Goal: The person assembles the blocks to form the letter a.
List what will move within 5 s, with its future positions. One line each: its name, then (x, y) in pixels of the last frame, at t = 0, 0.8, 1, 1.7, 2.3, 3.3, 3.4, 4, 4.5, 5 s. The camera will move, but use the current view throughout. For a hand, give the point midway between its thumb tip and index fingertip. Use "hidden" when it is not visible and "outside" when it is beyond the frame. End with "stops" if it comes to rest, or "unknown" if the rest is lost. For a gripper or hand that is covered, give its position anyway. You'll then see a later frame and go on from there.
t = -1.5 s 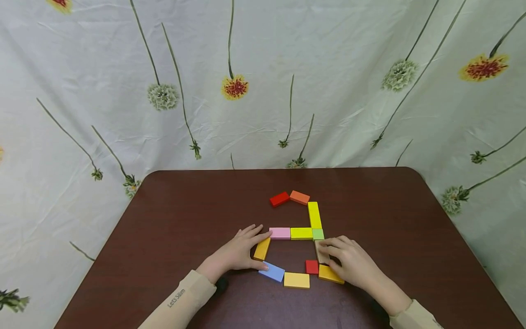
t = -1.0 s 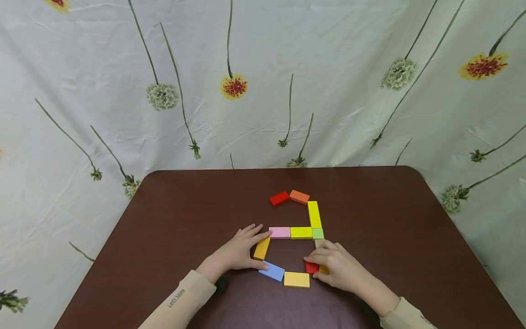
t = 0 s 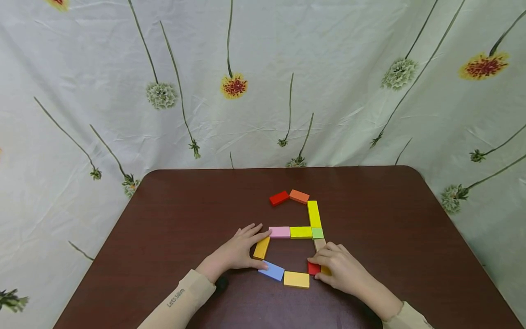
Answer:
right hand: (300, 269) (301, 271) (301, 271) (299, 271) (288, 281) (303, 270) stops

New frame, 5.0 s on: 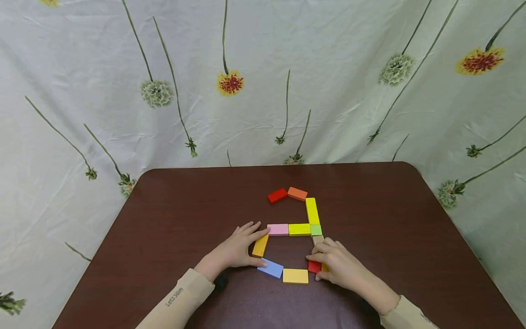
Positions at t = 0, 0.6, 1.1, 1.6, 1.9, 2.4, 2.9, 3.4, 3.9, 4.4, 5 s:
right hand: (300, 268) (307, 252) (312, 248) (312, 249) (313, 249) (313, 249) (314, 249) (314, 250) (308, 231) (303, 217) (301, 219)

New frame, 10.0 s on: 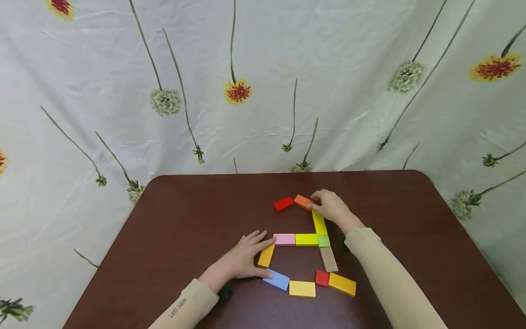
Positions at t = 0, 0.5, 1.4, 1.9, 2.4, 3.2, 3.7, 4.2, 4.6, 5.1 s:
right hand: (299, 203) (295, 205) (295, 205) (295, 205) (295, 205) (305, 203) (314, 230) (313, 239) (312, 239) unknown

